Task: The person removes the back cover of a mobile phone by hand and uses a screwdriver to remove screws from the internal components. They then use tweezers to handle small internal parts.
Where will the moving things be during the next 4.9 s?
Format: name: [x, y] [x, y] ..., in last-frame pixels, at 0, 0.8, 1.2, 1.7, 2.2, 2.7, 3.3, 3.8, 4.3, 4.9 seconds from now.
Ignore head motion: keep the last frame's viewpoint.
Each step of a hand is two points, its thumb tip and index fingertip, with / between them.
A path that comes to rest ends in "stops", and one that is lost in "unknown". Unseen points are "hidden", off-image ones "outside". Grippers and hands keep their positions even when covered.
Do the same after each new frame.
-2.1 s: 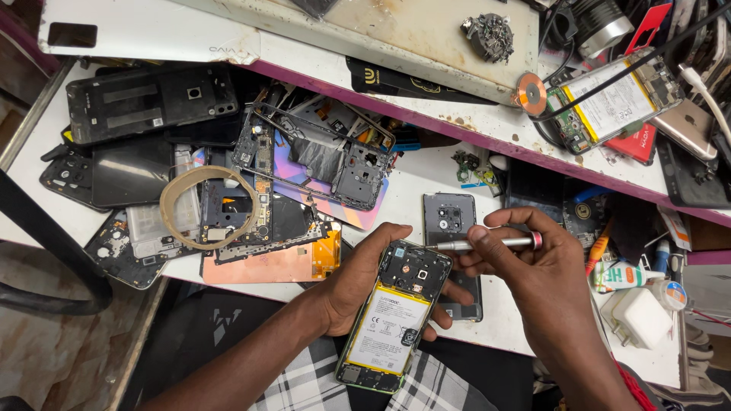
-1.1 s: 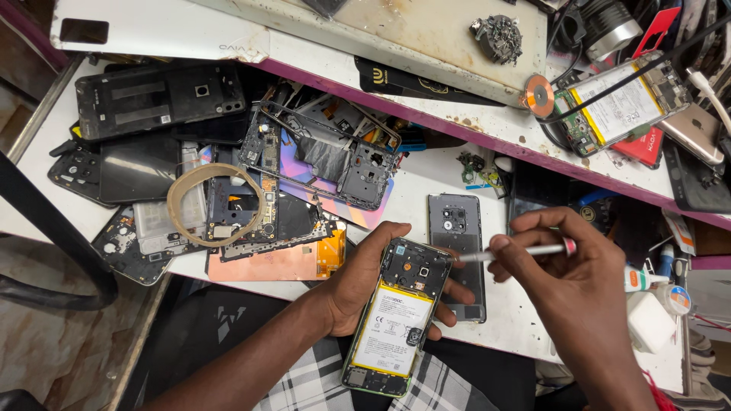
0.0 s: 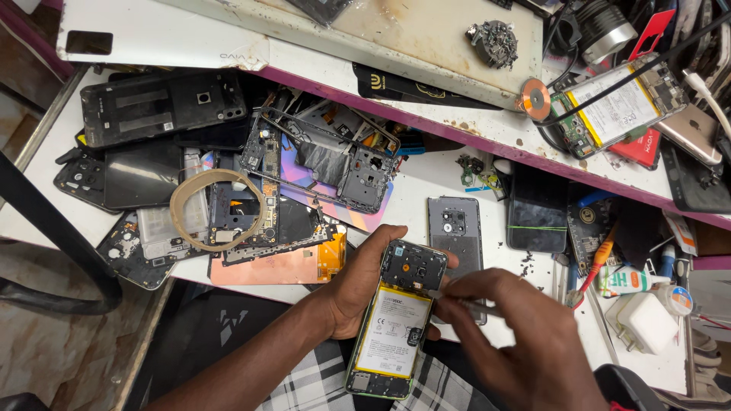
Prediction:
silver precision screwdriver with red cap: [474, 303] [477, 300] [494, 297] [521, 259] [521, 266] [514, 293] [512, 293] [512, 294] [512, 294] [511, 286]
left hand: [398, 226]/[457, 265] [397, 223]/[456, 263] [398, 222]/[457, 263] [404, 224]/[461, 243] [407, 226]/[459, 251] [404, 222]/[459, 255] stops
right hand: [444, 307]/[457, 290] [449, 300]/[457, 279] [469, 299]/[480, 275] [505, 261]/[520, 236] [516, 266]/[534, 239] [494, 290]/[507, 266] [493, 291]/[505, 266] [496, 293]/[506, 266] [495, 294]/[507, 266] [500, 285]/[512, 258]

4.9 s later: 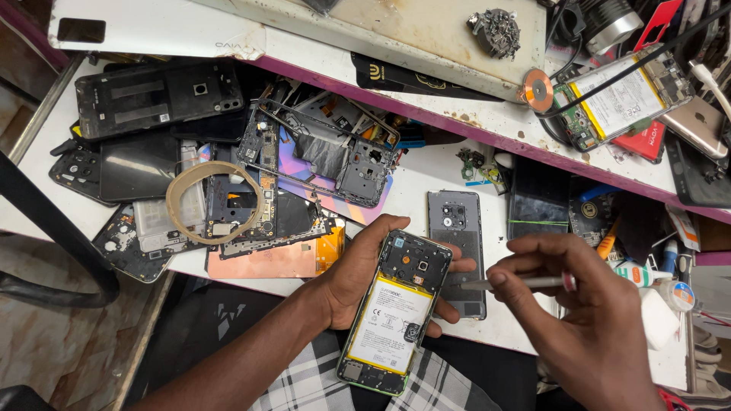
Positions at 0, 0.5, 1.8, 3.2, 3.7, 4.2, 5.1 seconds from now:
silver precision screwdriver with red cap: [514, 283] [507, 279] [509, 279] [512, 277] [585, 301] [588, 301] [521, 277]
left hand: [402, 218]/[462, 254] [400, 216]/[463, 255] [400, 217]/[463, 255] [398, 216]/[461, 254] [402, 216]/[462, 256] [403, 218]/[458, 274] [401, 217]/[455, 272]
right hand: [503, 282]/[515, 254] [501, 274]/[512, 245] [504, 272]/[515, 243] [512, 270]/[521, 244] [576, 225]/[564, 239] [556, 265]/[558, 267] [580, 304]/[583, 311]

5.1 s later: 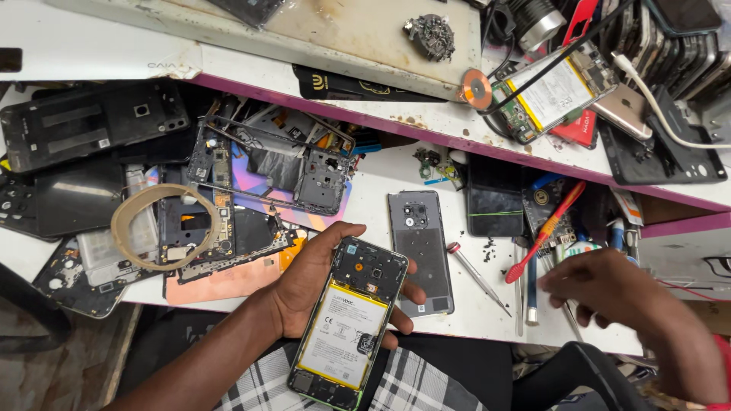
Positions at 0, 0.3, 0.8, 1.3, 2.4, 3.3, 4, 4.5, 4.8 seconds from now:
long metal tweezers: [519, 295] [519, 295] [608, 307] [461, 289] [455, 290] [454, 290] [455, 290] [455, 291] [490, 247]
right hand: [541, 285]/[545, 292] [514, 294]/[533, 313] [601, 296]/[601, 278] [471, 304]/[457, 283] [476, 309]/[446, 282] [473, 308]/[444, 281] [468, 306]/[451, 287] [467, 306]/[444, 280] [504, 270]/[494, 253]

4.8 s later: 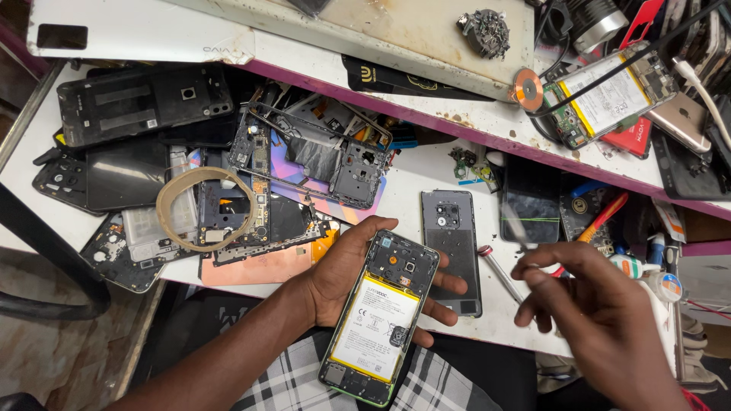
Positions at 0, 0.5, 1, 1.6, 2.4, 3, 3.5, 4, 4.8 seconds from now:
long metal tweezers: [530, 253] [552, 261] [521, 281] [508, 288] [503, 292] [502, 292] [507, 284] [533, 259] [549, 252]
left hand: [395, 217]/[448, 261] [395, 217]/[452, 264] [392, 215]/[457, 263] [390, 213]/[454, 261] [388, 214]/[451, 258] [389, 212]/[453, 259] [391, 214]/[454, 263] [395, 218]/[454, 263] [365, 204]/[431, 248]
right hand: [537, 279]/[527, 261] [552, 247]/[511, 241] [483, 279]/[478, 259] [469, 285]/[467, 265] [468, 285]/[462, 266] [463, 285]/[461, 262] [470, 280]/[467, 260] [500, 262]/[500, 244] [513, 247]/[505, 238]

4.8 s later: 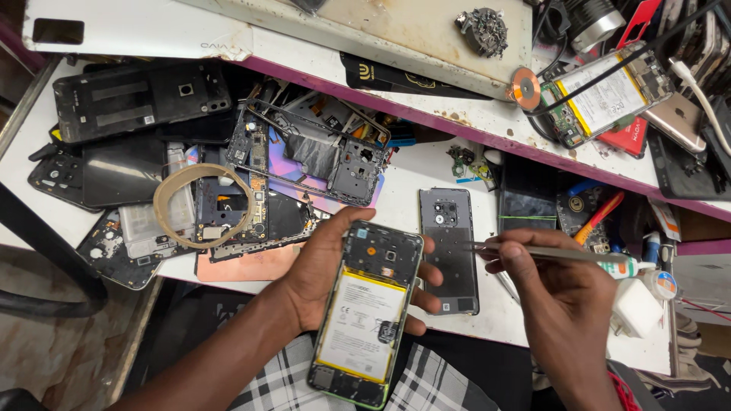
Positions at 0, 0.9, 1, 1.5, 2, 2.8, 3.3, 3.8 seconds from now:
opened smartphone with exposed yellow-edged battery: [365, 315] [304, 296] [304, 296] [375, 316] [381, 306] [379, 314] stops
long metal tweezers: [548, 252] [390, 268] [390, 270] [472, 231] [563, 238] [478, 247] [475, 247] [471, 249]
left hand: [366, 204]/[431, 248] [304, 188]/[365, 232] [305, 188]/[367, 233] [374, 212]/[431, 261] [384, 204]/[442, 257] [399, 215]/[441, 269] stops
right hand: [512, 248]/[505, 239] [392, 276]/[394, 263] [387, 278]/[396, 265] [454, 234]/[474, 255] [574, 203]/[520, 243] [448, 253]/[443, 237] [444, 254]/[439, 240] [442, 254]/[435, 237]

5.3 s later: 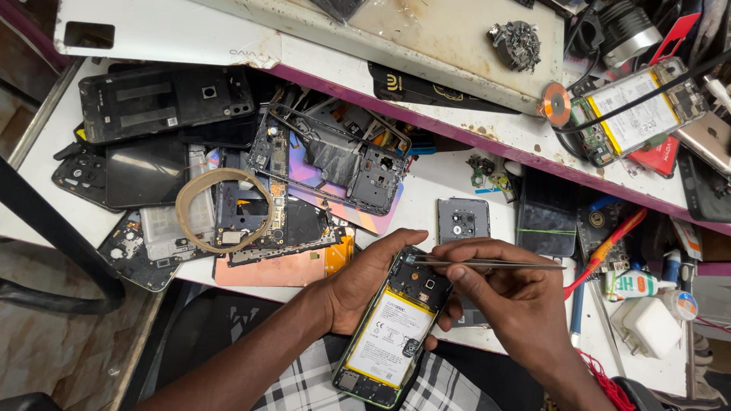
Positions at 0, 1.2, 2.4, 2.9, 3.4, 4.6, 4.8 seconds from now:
long metal tweezers: [489, 264] [488, 269] [481, 279] [473, 270] [503, 264] [502, 274] [501, 273]
right hand: [457, 269]/[446, 255] [452, 272]/[441, 259] [431, 277]/[432, 261] [436, 274]/[431, 263] [463, 276]/[457, 265] [467, 297]/[459, 288] [471, 295]/[461, 288]

